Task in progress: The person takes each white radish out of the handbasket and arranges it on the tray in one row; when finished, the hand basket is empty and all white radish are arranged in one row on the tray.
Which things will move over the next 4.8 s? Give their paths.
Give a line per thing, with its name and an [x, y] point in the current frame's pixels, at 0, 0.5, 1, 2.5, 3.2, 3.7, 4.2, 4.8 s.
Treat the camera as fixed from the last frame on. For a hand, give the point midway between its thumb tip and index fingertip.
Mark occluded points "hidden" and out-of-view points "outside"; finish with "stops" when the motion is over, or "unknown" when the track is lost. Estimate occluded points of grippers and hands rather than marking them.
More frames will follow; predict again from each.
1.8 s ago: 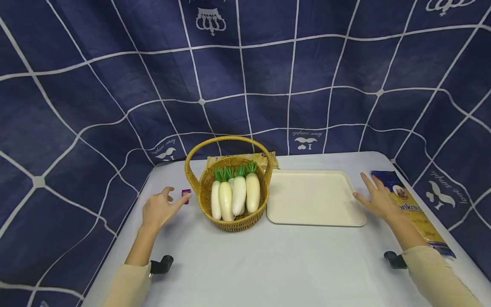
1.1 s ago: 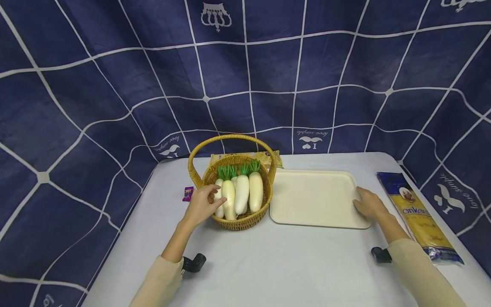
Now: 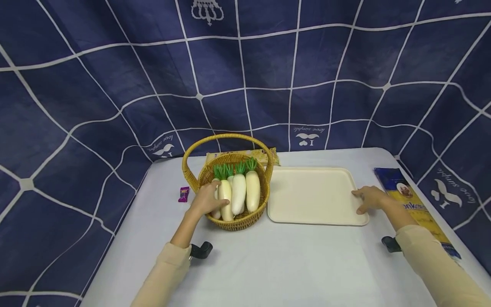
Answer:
white radish with green leaves: [226, 200] [226, 200] [226, 200] [226, 197] [235, 194] [252, 212] [276, 226] [292, 215]
left hand: [220, 192] [222, 194] [223, 195] [225, 192] [232, 184] [250, 200] [278, 214] [294, 203]

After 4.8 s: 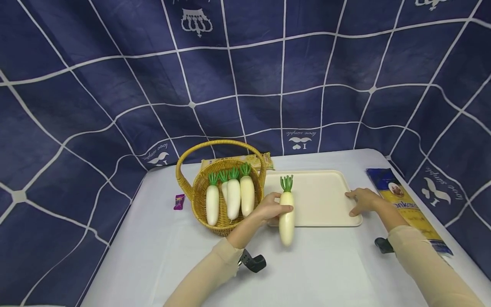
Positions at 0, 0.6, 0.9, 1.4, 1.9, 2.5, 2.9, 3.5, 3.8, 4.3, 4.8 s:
white radish with green leaves: [286, 217] [284, 209] [293, 206] [311, 204] [325, 201] [338, 200] [337, 200] [334, 201] [335, 201] [340, 199] [341, 199]
left hand: [287, 206] [283, 198] [291, 195] [309, 194] [324, 191] [338, 191] [336, 193] [333, 199] [334, 200] [338, 195] [339, 197]

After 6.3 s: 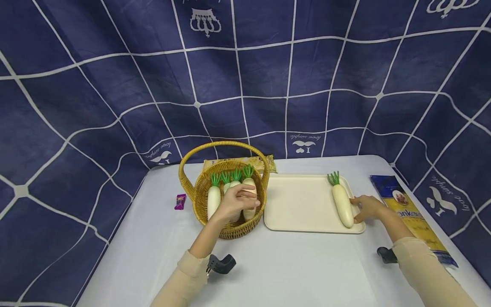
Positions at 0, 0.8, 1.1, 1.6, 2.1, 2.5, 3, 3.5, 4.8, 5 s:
white radish with green leaves: [235, 202] [235, 202] [235, 202] [235, 202] [235, 202] [236, 201] [235, 201] [233, 201] [249, 217] [254, 225]
left hand: [254, 197] [235, 192] [232, 194] [232, 193] [233, 193] [235, 193] [235, 190] [230, 189] [244, 205] [250, 213]

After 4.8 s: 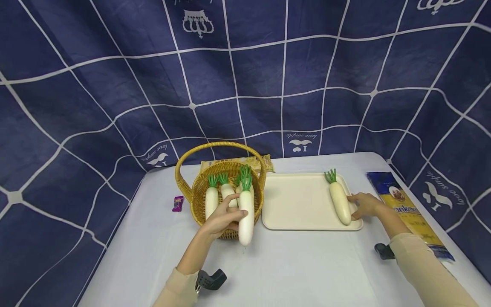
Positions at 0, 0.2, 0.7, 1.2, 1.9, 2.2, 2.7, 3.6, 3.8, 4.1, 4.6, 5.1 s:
white radish with green leaves: [246, 217] [251, 224] [267, 232] [284, 231] [293, 224] [299, 219] [310, 214] [323, 206] [325, 206] [328, 206] stops
left hand: [241, 205] [247, 213] [263, 219] [281, 219] [291, 214] [297, 210] [308, 207] [323, 204] [324, 202] [327, 201] [325, 200] [316, 197]

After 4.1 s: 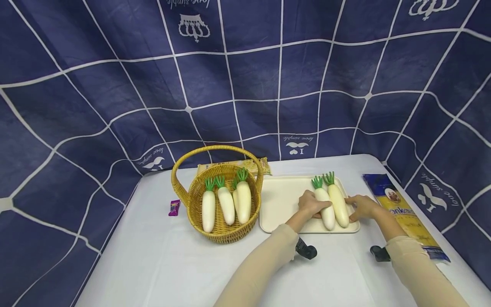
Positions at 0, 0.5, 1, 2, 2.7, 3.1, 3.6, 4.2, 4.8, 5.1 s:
left hand: [324, 203] [322, 203] [313, 199] [254, 198] [221, 197] [212, 199] [211, 198] [229, 194] [238, 193] [239, 191]

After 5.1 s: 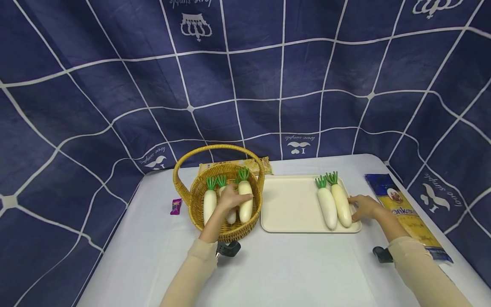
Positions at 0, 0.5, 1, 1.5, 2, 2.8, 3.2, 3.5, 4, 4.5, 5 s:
white radish with green leaves: [245, 200] [245, 200] [244, 201] [241, 200] [238, 201] [243, 216] [248, 220] [254, 223] [259, 226] [269, 229] [280, 227]
left hand: [240, 191] [242, 191] [241, 192] [237, 190] [232, 189] [238, 202] [244, 206] [250, 209] [256, 212] [267, 214] [278, 214]

